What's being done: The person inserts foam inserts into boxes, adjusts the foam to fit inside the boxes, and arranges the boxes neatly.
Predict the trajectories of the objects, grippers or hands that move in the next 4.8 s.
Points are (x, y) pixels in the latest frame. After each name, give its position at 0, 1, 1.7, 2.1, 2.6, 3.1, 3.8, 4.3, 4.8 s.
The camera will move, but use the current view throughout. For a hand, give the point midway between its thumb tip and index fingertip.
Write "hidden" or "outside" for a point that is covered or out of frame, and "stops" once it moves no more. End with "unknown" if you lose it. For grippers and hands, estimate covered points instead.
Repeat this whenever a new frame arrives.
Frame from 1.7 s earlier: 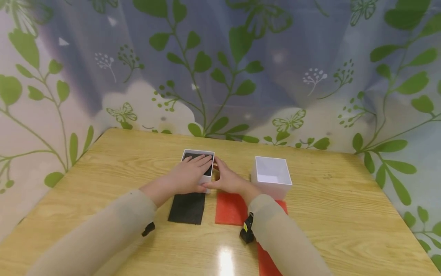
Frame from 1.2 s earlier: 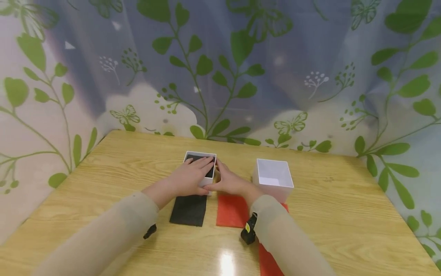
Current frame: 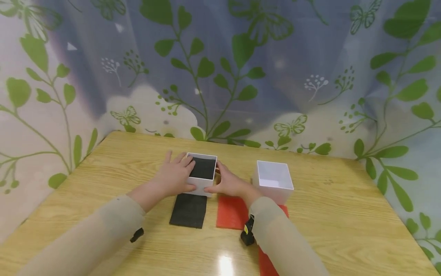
left hand: (197, 174) (194, 177) (190, 179) (193, 179) (204, 180) (211, 182) (214, 176) (214, 176) (199, 180)

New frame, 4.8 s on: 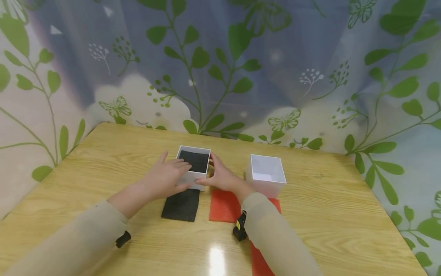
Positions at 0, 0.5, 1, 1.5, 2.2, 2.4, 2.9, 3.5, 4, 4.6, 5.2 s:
black foam sheet: (181, 205) (181, 205) (181, 205) (185, 208) (185, 218) (185, 215) (185, 206) (186, 188) (189, 177) (194, 173) (192, 169)
left hand: (193, 175) (190, 183) (189, 210) (190, 211) (194, 216) (195, 213) (194, 204) (194, 190) (197, 180) stops

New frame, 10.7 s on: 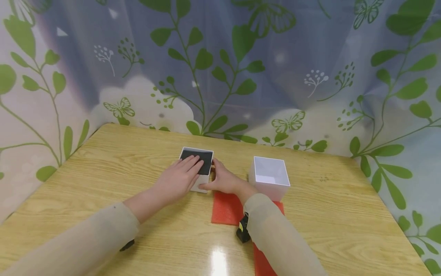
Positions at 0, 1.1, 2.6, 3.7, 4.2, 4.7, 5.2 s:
left hand: (202, 168) (208, 177) (205, 176) (211, 169) stops

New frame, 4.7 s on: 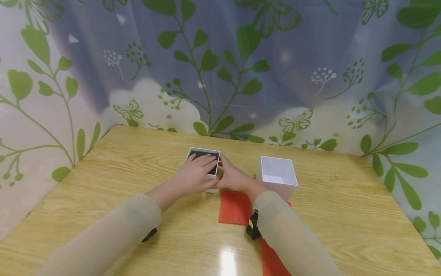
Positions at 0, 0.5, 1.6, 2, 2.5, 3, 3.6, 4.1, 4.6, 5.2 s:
left hand: (217, 169) (217, 171) (196, 173) (193, 174) (192, 174) (192, 172) (199, 168) (201, 168) (210, 170) (213, 170)

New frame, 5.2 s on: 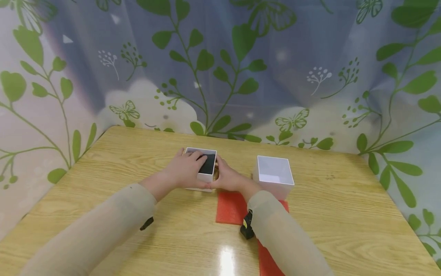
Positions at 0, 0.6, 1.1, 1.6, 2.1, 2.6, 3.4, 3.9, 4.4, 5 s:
left hand: (209, 170) (214, 171) (209, 176) (211, 177) (211, 178) (209, 178) (192, 174) (210, 178) stops

